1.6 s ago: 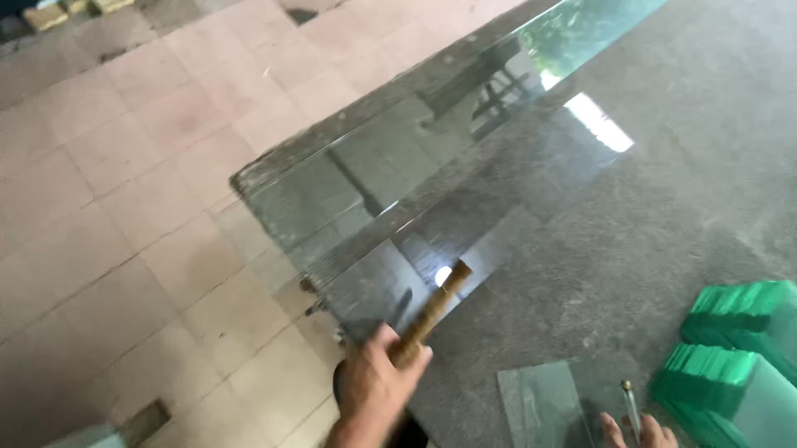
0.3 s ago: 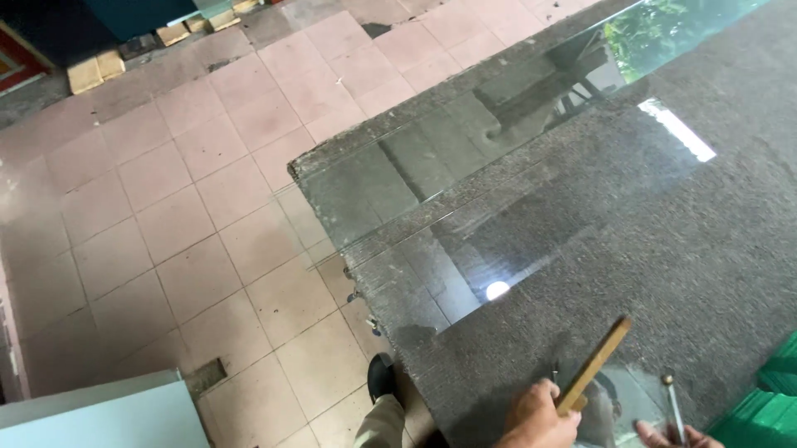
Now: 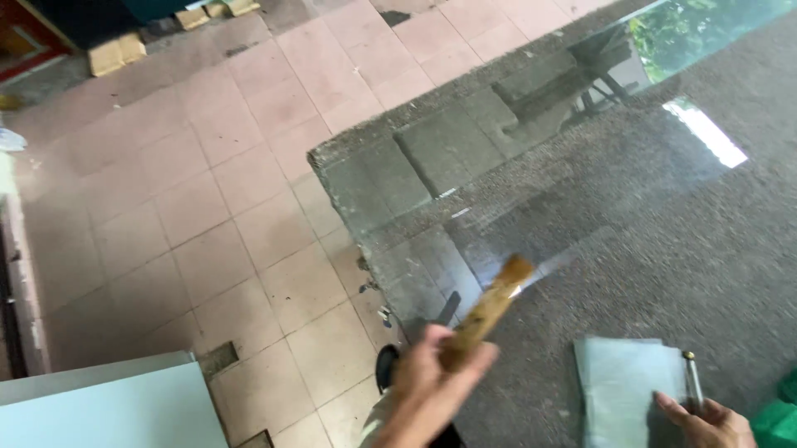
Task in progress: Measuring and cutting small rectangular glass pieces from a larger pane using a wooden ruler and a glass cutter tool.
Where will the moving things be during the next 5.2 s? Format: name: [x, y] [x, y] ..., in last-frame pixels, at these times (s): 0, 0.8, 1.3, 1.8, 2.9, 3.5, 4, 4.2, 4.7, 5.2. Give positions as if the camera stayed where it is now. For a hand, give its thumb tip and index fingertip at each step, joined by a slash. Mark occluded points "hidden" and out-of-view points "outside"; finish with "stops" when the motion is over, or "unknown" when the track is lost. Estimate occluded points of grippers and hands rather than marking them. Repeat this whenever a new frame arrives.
wooden ruler: [458, 348] [324, 335] [327, 313] [331, 308] [328, 302] [329, 302] [337, 330] [352, 361] [377, 345] [338, 346]
brass-tipped glass cutter: [695, 385] [594, 371] [626, 370] [522, 269] [458, 243] [456, 251] [477, 282] [496, 313] [551, 380] [599, 444]
small glass rectangle: [635, 396] [637, 369] stops
left hand: [491, 352]/[469, 351] [355, 302]/[347, 315] [364, 285]/[352, 296] [370, 277]/[355, 290] [366, 272]/[352, 285] [369, 273]/[355, 286] [379, 302]/[367, 318] [393, 331]/[384, 342] [403, 332]/[379, 342] [358, 345]/[354, 349]
right hand: [665, 406]/[672, 410] [606, 391]/[616, 379] [636, 375]/[640, 376] [499, 258]/[488, 263] [431, 236]/[442, 244] [433, 244]/[444, 246] [450, 273]/[462, 276] [468, 304]/[481, 305] [519, 361]/[523, 371] [588, 441]/[598, 436]

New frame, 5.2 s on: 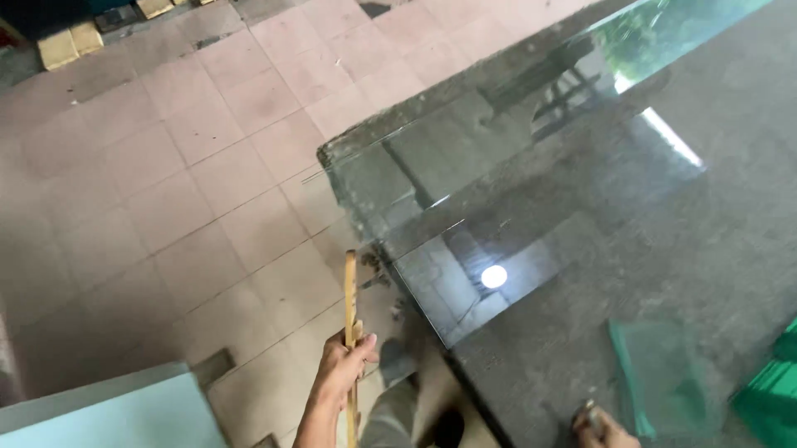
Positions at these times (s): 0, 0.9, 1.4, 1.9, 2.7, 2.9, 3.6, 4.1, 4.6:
wooden ruler: [351, 348] [362, 347] [349, 320] [337, 302] [339, 299] [340, 305] [399, 388] [369, 319] [410, 375]
brass-tipped glass cutter: [595, 423] [608, 390] [617, 363] [519, 276] [470, 243] [473, 246] [540, 345] [531, 301] [505, 363]
clear glass pane: [548, 230] [548, 230] [548, 230] [548, 230] [548, 230] [548, 230] [548, 230] [527, 239] [515, 240]
left hand: [372, 345]/[366, 350] [385, 336]/[366, 338] [379, 280]/[365, 293] [377, 270]/[364, 286] [381, 270]/[363, 289] [382, 273]/[365, 291] [436, 373]/[397, 379] [391, 309]/[379, 301] [433, 377]/[427, 370]

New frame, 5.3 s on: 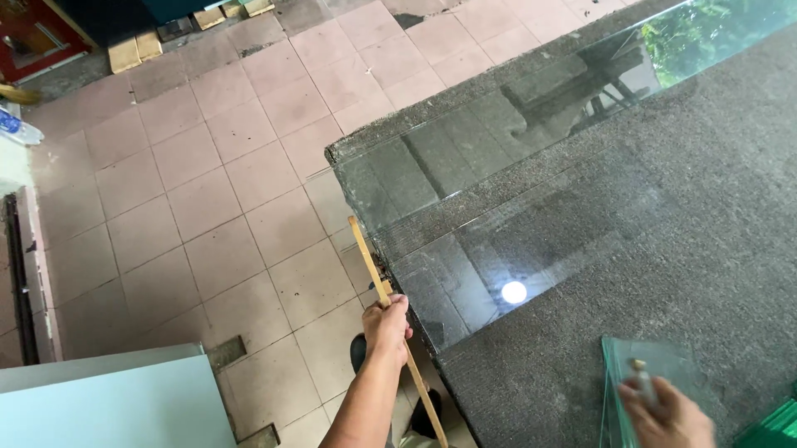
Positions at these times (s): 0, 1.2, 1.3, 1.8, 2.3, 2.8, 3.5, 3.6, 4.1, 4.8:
wooden ruler: [396, 330] [340, 325] [335, 332] [341, 305] [340, 293] [340, 293] [343, 295] [343, 298] [371, 360] [378, 328]
brass-tipped glass cutter: [645, 386] [636, 383] [633, 396] [581, 355] [500, 262] [473, 244] [473, 250] [476, 252] [520, 324] [536, 315]
clear glass pane: [536, 249] [536, 249] [536, 249] [536, 249] [536, 249] [536, 249] [536, 249] [536, 249] [536, 249] [511, 258]
small glass rectangle: [654, 391] [643, 373] stops
left hand: [403, 296]/[402, 299] [359, 295]/[353, 308] [364, 298]/[356, 314] [380, 275]/[363, 289] [382, 267]/[367, 282] [382, 266]/[365, 281] [386, 270]/[372, 285] [385, 272]/[371, 287] [415, 331]/[400, 352] [397, 311]/[392, 311]
right hand: [628, 391]/[646, 382] [621, 354]/[606, 364] [601, 372]/[600, 375] [543, 343]/[551, 340] [473, 256]/[475, 256] [450, 239]/[462, 241] [450, 247]/[462, 247] [452, 249]/[465, 250] [495, 311]/[507, 318] [541, 318]/[529, 266]

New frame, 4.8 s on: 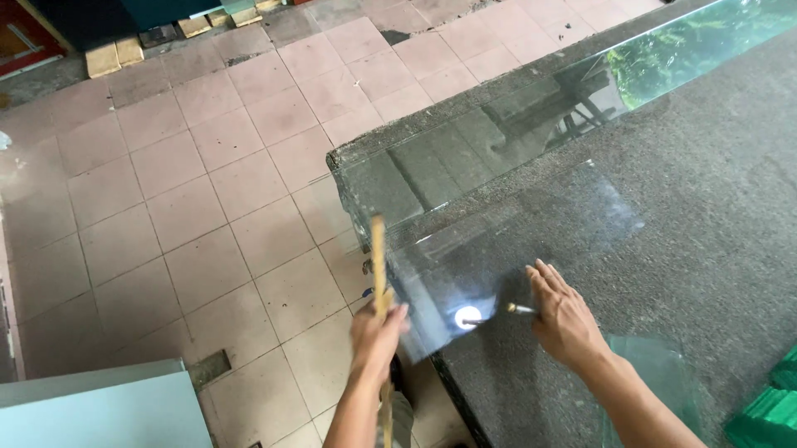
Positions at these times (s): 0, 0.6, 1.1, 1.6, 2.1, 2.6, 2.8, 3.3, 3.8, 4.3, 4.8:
wooden ruler: [382, 330] [364, 363] [404, 303] [383, 303] [345, 297] [342, 288] [342, 288] [343, 291] [356, 314] [395, 376] [378, 321]
brass-tipped glass cutter: [538, 312] [472, 353] [693, 400] [604, 343] [548, 295] [477, 237] [476, 239] [473, 244] [494, 267] [536, 334] [525, 308]
clear glass pane: [511, 259] [493, 261] [493, 261] [493, 261] [493, 261] [493, 261] [493, 261] [493, 261] [493, 261] [493, 261] [474, 277]
small glass rectangle: hidden [419, 348] [647, 399] [651, 377] stops
left hand: [401, 312]/[395, 312] [395, 368]/[391, 373] [430, 286]/[408, 295] [406, 290]/[383, 296] [388, 265]/[368, 284] [387, 264]/[368, 280] [387, 264]/[368, 280] [389, 267]/[369, 279] [403, 291]/[386, 305] [447, 352]/[419, 360] [400, 310]/[391, 315]
right hand: [543, 315]/[530, 265] [457, 364]/[464, 375] [681, 413]/[712, 408] [584, 339]/[575, 351] [515, 283]/[515, 278] [450, 233]/[458, 240] [449, 234]/[456, 241] [448, 239]/[460, 241] [469, 264]/[481, 263] [509, 327]/[523, 325] [532, 313]/[518, 263]

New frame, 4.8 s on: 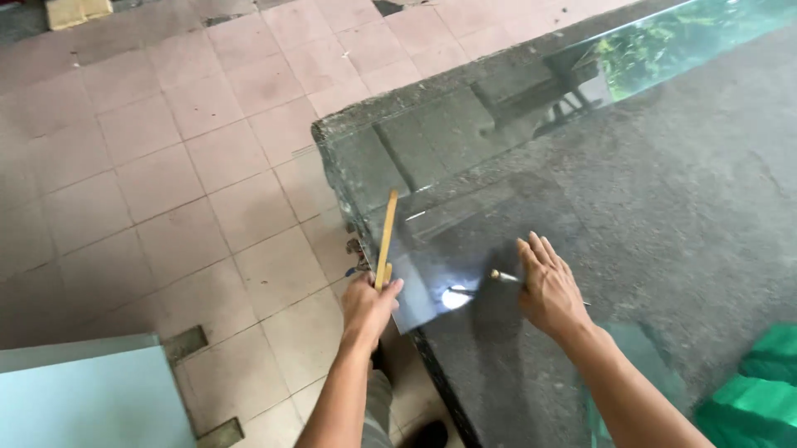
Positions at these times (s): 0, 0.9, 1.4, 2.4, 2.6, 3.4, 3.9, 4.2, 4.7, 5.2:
wooden ruler: [377, 292] [409, 288] [317, 348] [344, 277] [340, 274] [343, 263] [343, 265] [344, 268] [362, 318] [383, 296]
brass-tipped glass cutter: [526, 283] [707, 380] [552, 241] [533, 224] [534, 221] [480, 218] [479, 224] [480, 231] [515, 288] [539, 292]
clear glass pane: [476, 251] [498, 231] [473, 250] [463, 257] [465, 250] [460, 237] [460, 237] [460, 237] [460, 237] [472, 254]
small glass rectangle: hidden [667, 365] [637, 337] stops
left hand: [400, 282]/[390, 287] [437, 281]/[415, 291] [321, 344]/[317, 351] [384, 250]/[369, 265] [380, 245]/[365, 260] [387, 239]/[368, 253] [385, 241]/[370, 255] [390, 247]/[377, 260] [410, 291]/[395, 301] [412, 280]/[396, 285]
right hand: [532, 288]/[522, 238] [680, 384]/[687, 401] [533, 261]/[552, 246] [506, 247]/[543, 226] [508, 246]/[544, 225] [455, 211]/[460, 216] [452, 216]/[464, 223] [458, 226]/[468, 229] [485, 274]/[500, 276] [541, 291]/[521, 262]

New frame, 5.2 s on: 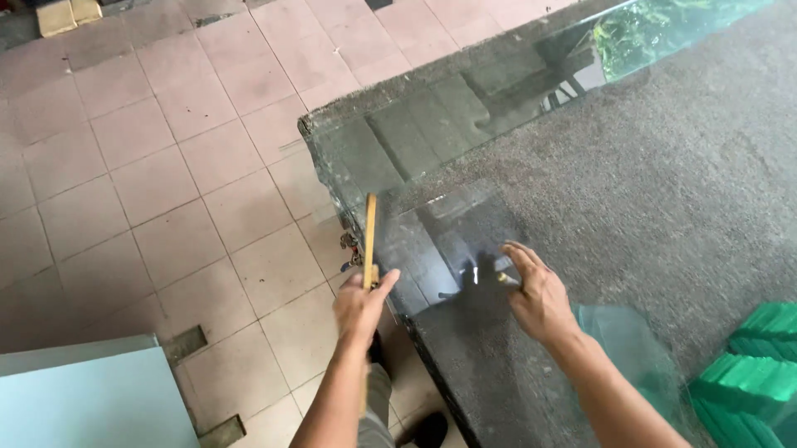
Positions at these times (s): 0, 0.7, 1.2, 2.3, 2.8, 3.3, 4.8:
wooden ruler: [367, 292] [332, 314] [384, 314] [319, 329] [315, 330] [329, 276] [327, 262]
brass-tipped glass cutter: [521, 285] [479, 304] [659, 346] [523, 251] [483, 237] [460, 236] [465, 218]
clear glass pane: [455, 249] [446, 243] [446, 243] [506, 218] [440, 257] [423, 261] [423, 252]
small glass rectangle: hidden [398, 292] [619, 351] [619, 325] stops
left hand: [396, 275]/[380, 281] [359, 317]/[356, 318] [411, 319]/[393, 314] [317, 321]/[320, 336] [309, 322]/[316, 334] [368, 245]/[353, 265] [370, 239]/[354, 251]
right hand: [523, 284]/[503, 256] [455, 304]/[444, 287] [637, 354]/[661, 367] [526, 270]/[530, 249] [468, 256]/[487, 234] [448, 257]/[474, 250] [437, 211]/[446, 217]

